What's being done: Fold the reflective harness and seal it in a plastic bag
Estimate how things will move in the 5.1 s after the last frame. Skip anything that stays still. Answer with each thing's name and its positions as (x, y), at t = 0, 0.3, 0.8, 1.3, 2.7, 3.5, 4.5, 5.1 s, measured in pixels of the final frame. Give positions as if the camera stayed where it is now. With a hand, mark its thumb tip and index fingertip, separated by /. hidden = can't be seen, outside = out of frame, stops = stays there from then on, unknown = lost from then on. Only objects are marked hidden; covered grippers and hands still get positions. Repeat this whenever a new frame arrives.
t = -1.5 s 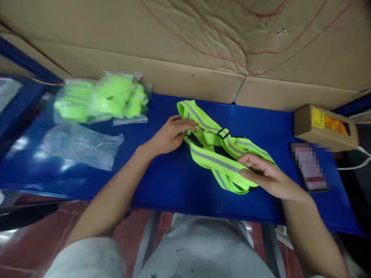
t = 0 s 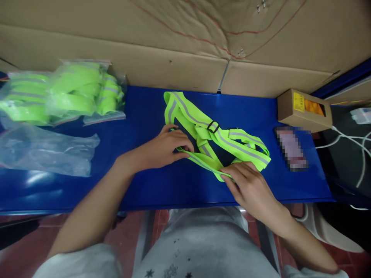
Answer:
neon yellow reflective harness: (213, 139) (213, 139) (211, 138) (211, 139) (215, 145) (218, 146) stops
left hand: (190, 156)/(192, 155) (192, 156)/(192, 157) (192, 156)/(192, 158) (184, 154)/(185, 159) (181, 148)/(184, 149) (183, 157)/(184, 157) (192, 163)/(201, 149) (187, 151)/(198, 144)
right hand: (225, 176)/(221, 176) (225, 178)/(224, 172) (227, 166)/(225, 167) (240, 170)/(230, 156) (239, 182)/(225, 170) (244, 169)/(236, 155) (231, 164)/(233, 158) (228, 162)/(223, 159)

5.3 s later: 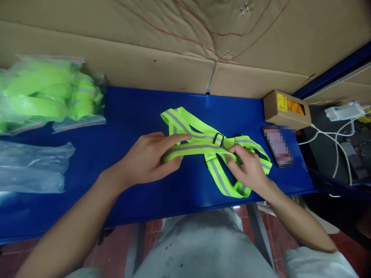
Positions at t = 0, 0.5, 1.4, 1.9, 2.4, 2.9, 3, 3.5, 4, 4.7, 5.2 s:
neon yellow reflective harness: (213, 150) (215, 149) (212, 149) (210, 149) (216, 151) (212, 151) (214, 153) (218, 152) (213, 160) (218, 161) (231, 166)
left hand: (180, 156)/(190, 140) (177, 139)/(186, 130) (166, 163)/(165, 167) (192, 190)/(196, 198) (210, 174)/(205, 177) unknown
right hand: (227, 156)/(227, 159) (225, 165)/(236, 167) (239, 191)/(232, 179) (240, 192)/(238, 168) (237, 179)/(233, 162) (235, 172)/(233, 170) (236, 173)/(235, 173) (239, 163)/(230, 152) (222, 158)/(215, 150) (233, 201)/(212, 163) (236, 225)/(215, 188)

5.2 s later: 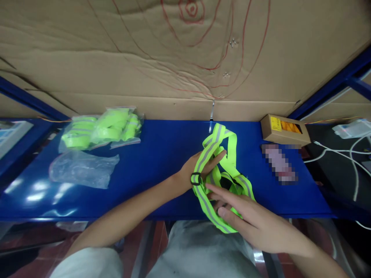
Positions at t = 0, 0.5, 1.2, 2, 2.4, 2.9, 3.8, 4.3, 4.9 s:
neon yellow reflective harness: (223, 174) (221, 165) (205, 156) (221, 159) (220, 154) (214, 158) (215, 160) stops
left hand: (214, 171)/(223, 154) (180, 146)/(182, 131) (147, 125)/(154, 133) (203, 152)/(192, 157) (189, 136)/(192, 140) (160, 137)/(169, 136) (221, 196)/(214, 190) (210, 171)/(210, 171) (193, 167)/(200, 171)
right hand: (220, 216)/(204, 185) (267, 166)/(262, 160) (273, 146)/(264, 135) (261, 161)/(252, 150) (288, 152)/(279, 142) (270, 151)/(263, 142) (257, 173)/(263, 168) (254, 172)/(258, 167) (262, 166)/(263, 162)

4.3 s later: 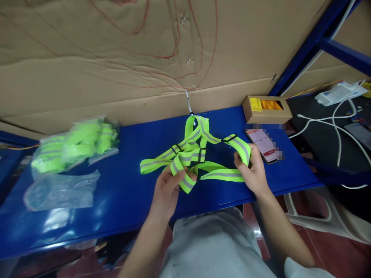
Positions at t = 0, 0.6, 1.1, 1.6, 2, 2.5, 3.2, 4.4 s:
neon yellow reflective harness: (196, 154) (193, 155) (197, 159) (192, 164) (190, 168) (196, 170) (206, 170) (194, 168)
left hand: (185, 169)/(188, 169) (165, 169)/(177, 171) (209, 200)/(211, 212) (221, 215)/(218, 217) (225, 223)/(222, 218) (169, 173)/(166, 168) (195, 190)/(187, 185) (155, 193)/(166, 194)
right hand: (235, 159)/(239, 154) (241, 152)/(243, 147) (242, 161)/(245, 141) (200, 169)/(205, 151) (205, 184)/(203, 161) (227, 168)/(225, 152) (231, 145)/(222, 137) (219, 168)/(218, 144)

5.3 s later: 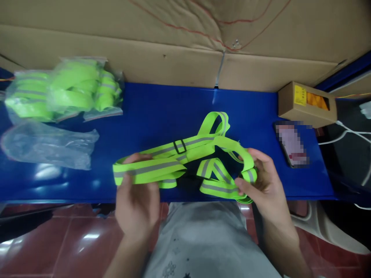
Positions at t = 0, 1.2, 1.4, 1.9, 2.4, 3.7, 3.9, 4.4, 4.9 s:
neon yellow reflective harness: (203, 158) (216, 152) (213, 151) (217, 150) (206, 149) (216, 148) (214, 150) (199, 164) (207, 176)
left hand: (126, 169)/(134, 156) (202, 167)/(194, 159) (207, 168)/(205, 165) (221, 152)/(214, 132) (185, 157)/(165, 133) (211, 153)/(202, 134) (211, 154)/(196, 128) (177, 200)/(161, 158) (216, 221)/(225, 193)
right hand: (238, 179)/(249, 152) (266, 149)/(272, 139) (261, 148)/(264, 141) (250, 144)/(252, 142) (254, 137)/(259, 132) (218, 163)/(208, 153) (239, 162)/(228, 146) (248, 135)/(251, 124) (229, 180)/(232, 146)

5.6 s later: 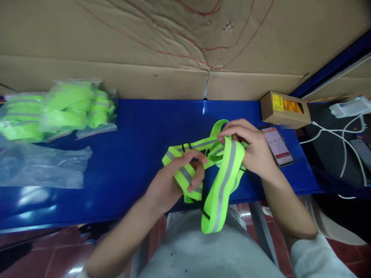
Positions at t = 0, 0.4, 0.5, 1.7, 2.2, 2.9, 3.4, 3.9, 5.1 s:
neon yellow reflective harness: (213, 168) (215, 162) (215, 162) (217, 157) (222, 162) (218, 162) (220, 162) (221, 165) (207, 149)
left hand: (193, 154)/(207, 167) (229, 191)/(226, 160) (227, 178)/(223, 160) (206, 139)/(200, 146) (224, 159)/(219, 143) (240, 196)/(241, 162) (214, 193)/(214, 191) (231, 203)/(229, 194) (188, 186)/(173, 185)
right hand: (221, 142)/(217, 138) (223, 126)/(218, 123) (222, 126)/(216, 120) (206, 180)/(197, 172) (237, 184)/(225, 169) (210, 183)/(203, 179) (221, 156)/(215, 151) (227, 153)/(223, 159) (248, 105)/(241, 114)

